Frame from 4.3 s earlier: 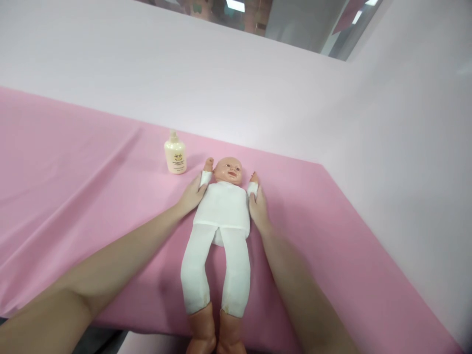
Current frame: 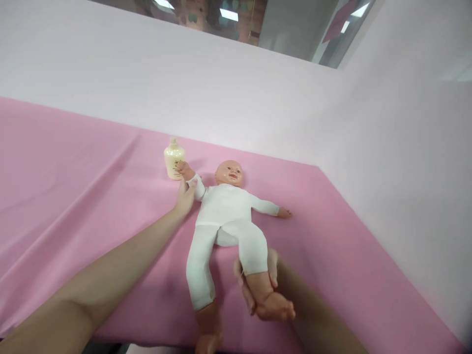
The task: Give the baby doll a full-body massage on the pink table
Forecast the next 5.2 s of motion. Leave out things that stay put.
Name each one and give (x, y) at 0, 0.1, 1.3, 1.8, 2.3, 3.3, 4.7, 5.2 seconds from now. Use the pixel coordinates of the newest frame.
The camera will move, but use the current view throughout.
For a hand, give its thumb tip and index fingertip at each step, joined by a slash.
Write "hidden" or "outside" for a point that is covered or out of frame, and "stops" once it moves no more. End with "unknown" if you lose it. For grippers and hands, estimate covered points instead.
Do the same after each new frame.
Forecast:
left hand: (196, 178)/(195, 176) (206, 185)/(204, 180) (184, 173)/(187, 176) (189, 175)/(192, 177) (218, 204)/(220, 195) (179, 175)/(185, 174) (186, 176)/(190, 175) (178, 175)/(186, 173)
right hand: (276, 289)/(244, 284) (274, 262)/(242, 260) (269, 313)/(230, 304) (272, 309)/(233, 296) (252, 218)/(237, 224) unknown

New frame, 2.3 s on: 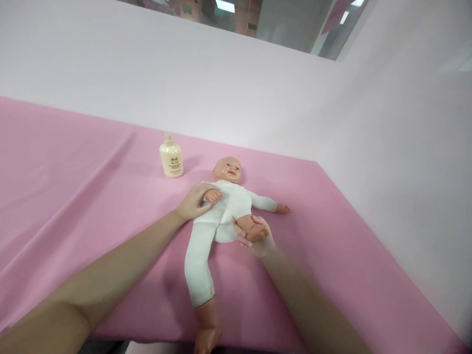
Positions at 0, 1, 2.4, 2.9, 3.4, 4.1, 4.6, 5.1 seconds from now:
left hand: (216, 201)/(218, 191) (176, 172)/(182, 171) (183, 173)/(187, 172) (175, 172)/(183, 171) (198, 182)/(201, 178) (211, 195)/(211, 189) (171, 170)/(182, 170) (173, 171)/(183, 172)

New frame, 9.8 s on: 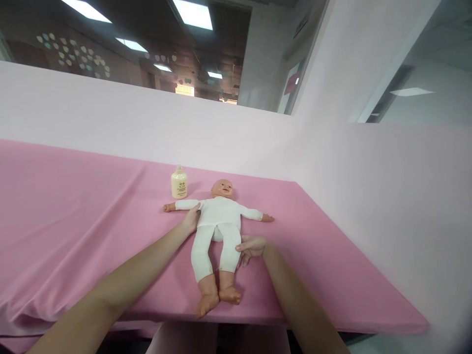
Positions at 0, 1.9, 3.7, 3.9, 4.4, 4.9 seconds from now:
left hand: (202, 202)/(207, 204) (189, 273)/(194, 269) (201, 223)/(207, 239) (210, 219)/(214, 233) (188, 279)/(204, 279) (189, 246)/(198, 260)
right hand: (235, 250)/(230, 251) (247, 204)/(254, 197) (240, 205)/(246, 196) (233, 214)/(230, 205) (256, 203)/(265, 200) (244, 204)/(252, 193)

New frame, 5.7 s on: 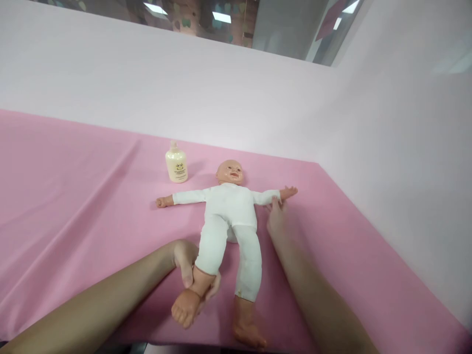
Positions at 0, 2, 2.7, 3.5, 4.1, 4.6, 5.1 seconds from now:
right hand: (273, 194)/(280, 189) (259, 200)/(265, 188) (273, 195)/(280, 188) (275, 196)/(286, 190) (248, 209)/(243, 199) (270, 196)/(277, 186) (269, 197)/(279, 185)

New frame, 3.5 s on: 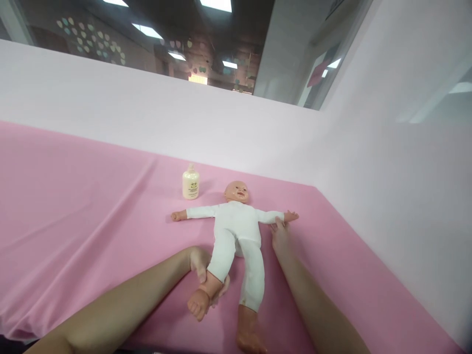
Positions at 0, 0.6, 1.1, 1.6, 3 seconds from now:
left hand: (196, 292)/(211, 286) (216, 222)/(220, 239) (196, 283)/(212, 296) (213, 244)/(220, 268) (218, 230)/(220, 255)
right hand: (276, 215)/(286, 210) (253, 226)/(248, 216) (272, 214)/(278, 206) (271, 215)/(279, 205) (259, 220)/(261, 211)

